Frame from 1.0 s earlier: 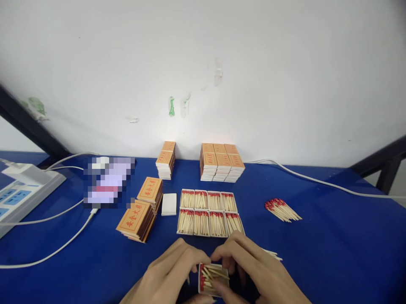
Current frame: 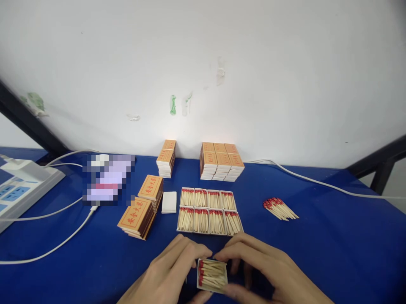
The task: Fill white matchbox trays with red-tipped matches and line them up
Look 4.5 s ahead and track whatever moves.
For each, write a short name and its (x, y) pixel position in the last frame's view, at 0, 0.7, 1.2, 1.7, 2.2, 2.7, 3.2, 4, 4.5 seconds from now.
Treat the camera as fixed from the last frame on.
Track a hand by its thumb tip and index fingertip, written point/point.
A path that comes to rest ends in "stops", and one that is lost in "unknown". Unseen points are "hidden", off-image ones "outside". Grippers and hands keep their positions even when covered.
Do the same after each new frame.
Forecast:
bunch of red-tipped matches: (266, 252) (266, 252) (266, 252) (264, 258) (253, 260) (214, 273) (214, 272) (215, 270) (211, 272)
left hand: (196, 280)/(212, 257) (209, 284)/(212, 258) unknown
right hand: (220, 284)/(214, 271) (221, 261)/(223, 277) unknown

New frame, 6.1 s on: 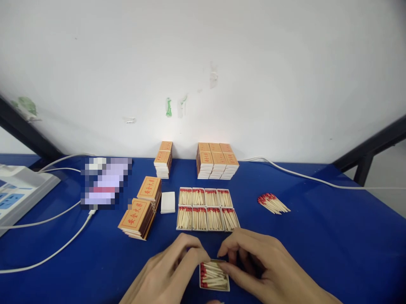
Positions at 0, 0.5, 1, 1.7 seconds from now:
white matchbox tray with matches: (214, 275) (209, 267) stops
a few red-tipped matches: (258, 252) (258, 252) (241, 265) (207, 263)
left hand: (218, 292)/(213, 265) (209, 273)/(213, 254) (204, 275)/(208, 253) (198, 272)/(210, 252)
right hand: (219, 261)/(219, 264) (258, 254)/(256, 241) (247, 261)/(248, 269) (217, 267)/(215, 272)

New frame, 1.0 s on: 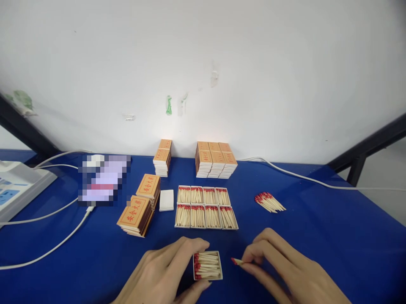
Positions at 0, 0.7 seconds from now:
a few red-tipped matches: (238, 262) (206, 261)
right hand: (244, 258)/(244, 266) (214, 264)/(212, 269)

